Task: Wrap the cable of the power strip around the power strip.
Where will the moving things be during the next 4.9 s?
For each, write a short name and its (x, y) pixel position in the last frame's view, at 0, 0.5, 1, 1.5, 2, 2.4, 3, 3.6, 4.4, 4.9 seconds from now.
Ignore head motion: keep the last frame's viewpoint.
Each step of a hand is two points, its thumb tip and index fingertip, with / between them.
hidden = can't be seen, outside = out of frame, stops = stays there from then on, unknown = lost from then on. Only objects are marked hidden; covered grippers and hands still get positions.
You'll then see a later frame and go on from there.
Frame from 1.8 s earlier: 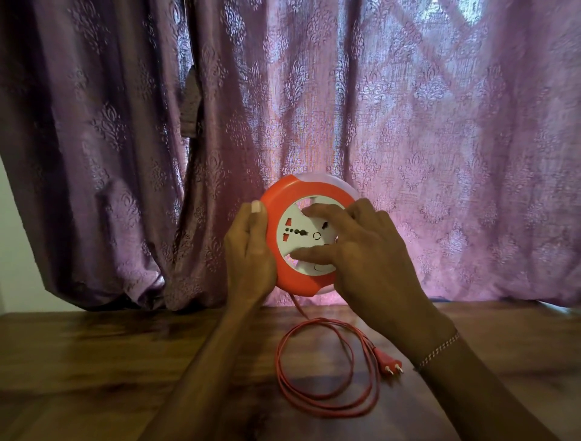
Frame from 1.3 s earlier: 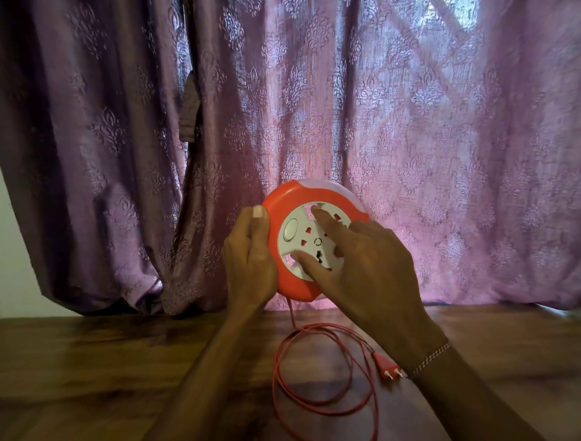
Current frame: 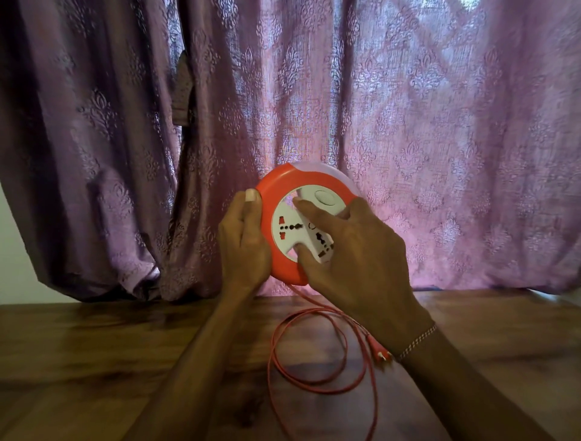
right hand: (298, 247)/(298, 196) (321, 228)/(305, 214) (321, 245)/(284, 212) (293, 232)/(309, 191) (321, 244)/(285, 236) (304, 247)/(299, 199) (336, 255)/(296, 243) (305, 249)/(295, 202) (334, 251)/(289, 236) (322, 233)/(288, 223)

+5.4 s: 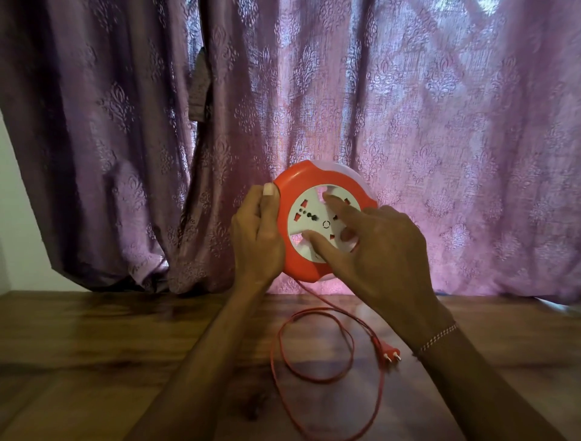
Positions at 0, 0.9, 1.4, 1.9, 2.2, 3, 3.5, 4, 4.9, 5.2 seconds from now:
round orange and white power strip reel: (325, 222) (321, 221) (322, 221) (324, 223) (327, 225) (323, 223) (324, 228) (326, 235) (330, 228) (328, 229)
left hand: (267, 185)/(279, 211) (263, 185)/(275, 212) (264, 186)/(279, 209) (267, 186)/(281, 212) (271, 185)/(280, 213) (265, 186)/(277, 211) (272, 186)/(274, 214) (278, 189)/(280, 218) (278, 189)/(285, 215) (284, 195)/(280, 220)
right hand: (307, 229)/(328, 193) (327, 241)/(305, 200) (324, 219)/(330, 199) (343, 248)/(302, 221) (334, 252)/(305, 209) (336, 249)/(312, 242) (334, 245)/(303, 241) (336, 268)/(303, 244) (303, 238)/(326, 199) (304, 241)/(327, 200)

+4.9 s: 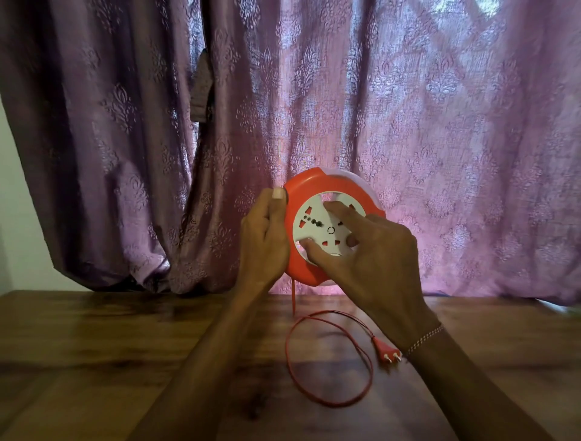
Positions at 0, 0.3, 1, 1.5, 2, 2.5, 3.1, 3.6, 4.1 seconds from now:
right hand: (304, 238)/(327, 199) (305, 241)/(327, 201) (336, 253)/(302, 243) (332, 259)/(301, 232) (320, 255)/(308, 208) (308, 232)/(332, 195) (339, 253)/(301, 226) (320, 256)/(310, 208) (308, 232)/(336, 199)

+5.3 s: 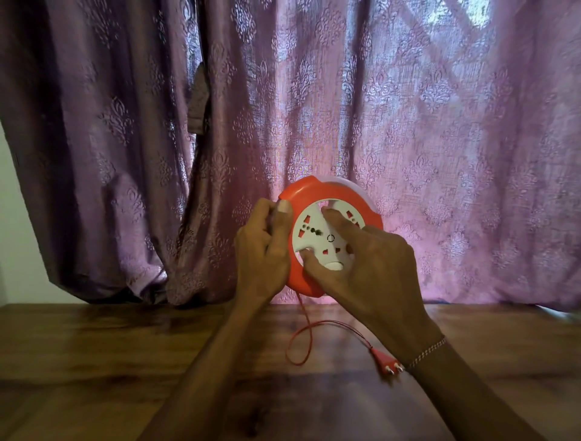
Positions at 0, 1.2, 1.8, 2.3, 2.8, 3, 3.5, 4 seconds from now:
right hand: (305, 245)/(328, 204) (311, 257)/(316, 210) (338, 252)/(316, 242) (334, 256)/(302, 238) (304, 249)/(324, 205) (306, 242)/(324, 209) (336, 264)/(304, 251) (325, 262)/(304, 221)

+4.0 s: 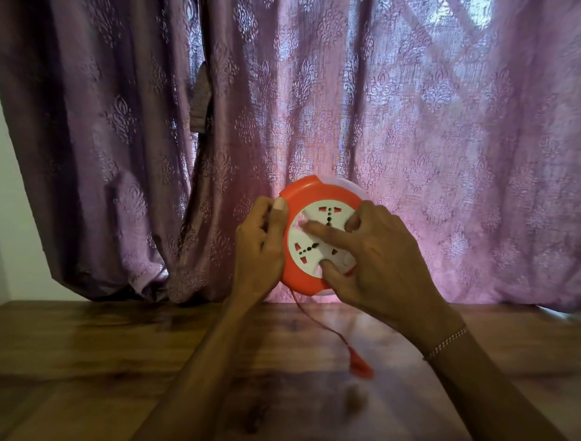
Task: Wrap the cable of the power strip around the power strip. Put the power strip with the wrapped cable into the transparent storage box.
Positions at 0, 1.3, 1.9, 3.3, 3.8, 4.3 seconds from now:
round orange and white power strip reel: (326, 236) (328, 237) (338, 237) (305, 250) (189, 262) outside
left hand: (283, 199)/(286, 222) (284, 199)/(288, 221) (290, 199)/(292, 225) (233, 211)/(253, 226) (85, 234)/(109, 258) outside
right hand: (326, 260)/(306, 220) (334, 263)/(305, 224) (312, 250)/(330, 207) (323, 242)/(321, 234) (215, 243)/(236, 237) outside/(52, 309)

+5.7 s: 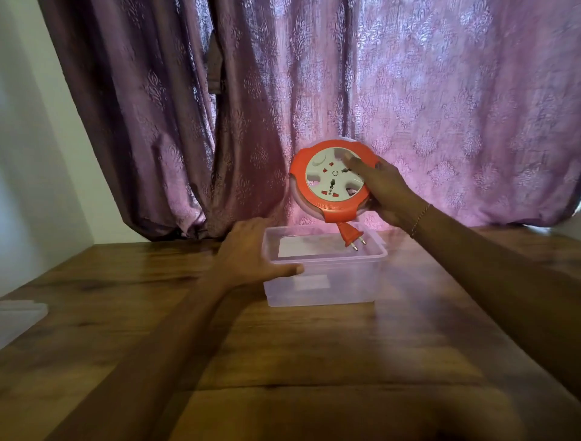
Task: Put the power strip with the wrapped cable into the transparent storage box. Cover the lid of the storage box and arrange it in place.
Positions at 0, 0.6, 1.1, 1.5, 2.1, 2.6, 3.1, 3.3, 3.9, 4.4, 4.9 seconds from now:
round orange and white power strip reel: (334, 177) (309, 246) (310, 254) (309, 256) stops
transparent plastic box lid: (18, 320) (18, 320) (18, 320) (18, 320) (18, 320) outside outside (8, 302) (201, 192) (297, 205) (316, 231)
right hand: (344, 155)/(345, 156) (305, 228)/(307, 225) (302, 237)/(321, 250) (305, 244)/(338, 247) (128, 276)/(141, 258) outside/(1, 302) (5, 289)/(18, 295) (65, 236)/(78, 254) (281, 152)/(243, 174) (337, 190)/(339, 182) (361, 209)/(361, 217)

